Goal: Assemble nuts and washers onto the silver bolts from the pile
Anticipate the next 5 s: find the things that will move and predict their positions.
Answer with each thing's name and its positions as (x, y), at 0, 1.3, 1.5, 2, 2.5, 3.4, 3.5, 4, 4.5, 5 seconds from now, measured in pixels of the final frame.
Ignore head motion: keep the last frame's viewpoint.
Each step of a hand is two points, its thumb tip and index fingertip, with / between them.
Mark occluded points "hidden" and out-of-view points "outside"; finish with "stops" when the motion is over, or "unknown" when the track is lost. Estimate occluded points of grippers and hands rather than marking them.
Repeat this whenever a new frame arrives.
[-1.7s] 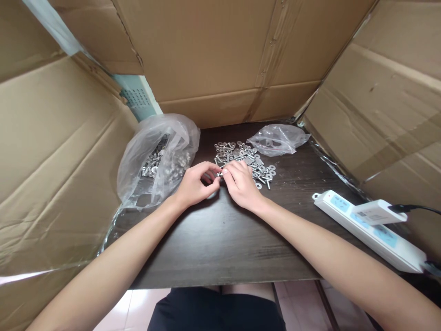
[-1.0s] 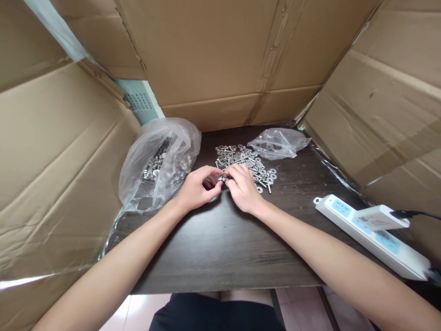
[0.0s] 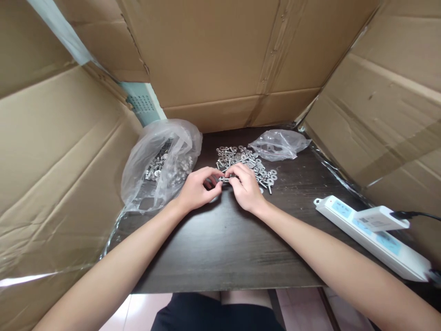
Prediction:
right hand: (232, 177)/(226, 181) (230, 178)/(224, 179) (231, 178)/(224, 179) (227, 179)/(224, 178) (226, 179)/(224, 178) (225, 174)/(225, 185) stops

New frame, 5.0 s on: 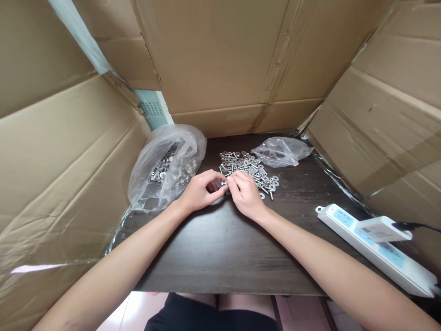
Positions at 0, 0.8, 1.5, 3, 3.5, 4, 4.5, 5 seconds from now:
right hand: (228, 177)/(227, 190) (228, 178)/(228, 189) (228, 183)/(226, 187) stops

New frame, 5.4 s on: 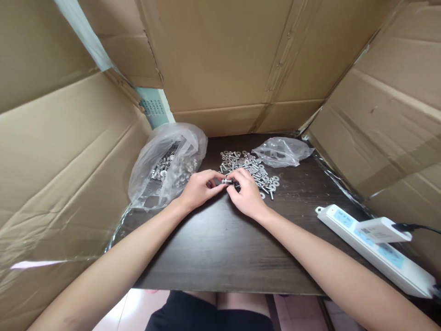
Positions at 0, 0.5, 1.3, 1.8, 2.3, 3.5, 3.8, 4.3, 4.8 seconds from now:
left hand: (226, 185)/(225, 180) (226, 185)/(226, 180) (225, 185)/(226, 180) (228, 186)/(223, 185) (228, 184)/(223, 185) (219, 188)/(223, 182) (219, 177)/(220, 176) (223, 182)/(225, 179) (224, 184)/(225, 178)

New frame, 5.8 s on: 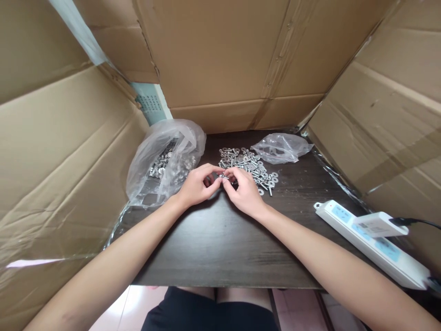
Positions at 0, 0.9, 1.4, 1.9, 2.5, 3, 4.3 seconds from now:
right hand: (224, 179)/(223, 178) (227, 180)/(225, 178) (228, 173)/(229, 185) (229, 179)/(229, 181) (230, 177)/(230, 184) (229, 178)/(230, 184) (229, 177)/(227, 181)

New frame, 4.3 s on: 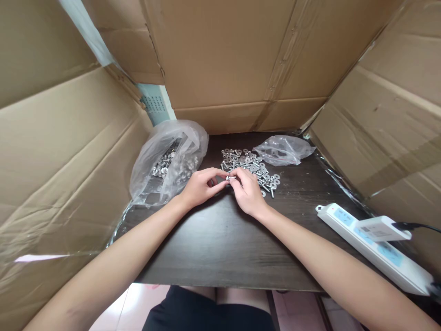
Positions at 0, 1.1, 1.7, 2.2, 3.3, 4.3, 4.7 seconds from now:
silver bolt: (232, 178) (230, 178) (230, 178) (230, 178) (228, 180) (180, 151) hidden
small silver nut: (228, 178) (228, 178) (228, 178) (228, 178) (226, 181) (180, 151) hidden
left hand: (228, 182)/(228, 177) (228, 182)/(228, 178) (227, 182)/(229, 178) (228, 183)/(229, 178) (228, 185)/(225, 181) (178, 153)/(183, 146) (192, 160)/(196, 151)

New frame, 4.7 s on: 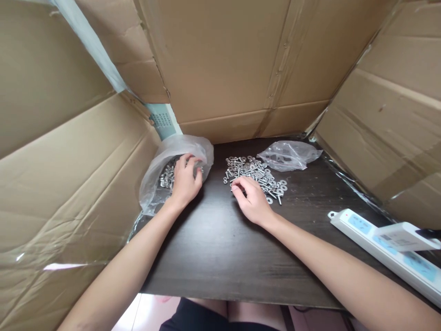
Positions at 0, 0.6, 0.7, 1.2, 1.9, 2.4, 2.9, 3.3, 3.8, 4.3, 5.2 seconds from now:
silver washer: hidden hidden hidden hidden hidden hidden hidden hidden hidden (244, 178) (234, 188)
left hand: (198, 170)/(201, 161) (231, 196)/(238, 194) (230, 196)/(237, 193) (227, 194)/(230, 186) (234, 196)/(229, 197) (231, 190)/(222, 199) (229, 189)/(217, 197) (229, 190)/(219, 198) (230, 190)/(220, 199) (228, 188)/(218, 197) (227, 194)/(216, 200)
right hand: (234, 186)/(233, 192) (236, 192)/(234, 192) (236, 192)/(234, 191) (234, 189)/(231, 191) (236, 187)/(230, 191) (236, 183)/(232, 180) (249, 176)/(254, 180) (247, 177)/(253, 183) (246, 180)/(252, 182) (242, 179)/(241, 181) (236, 187)/(231, 188)

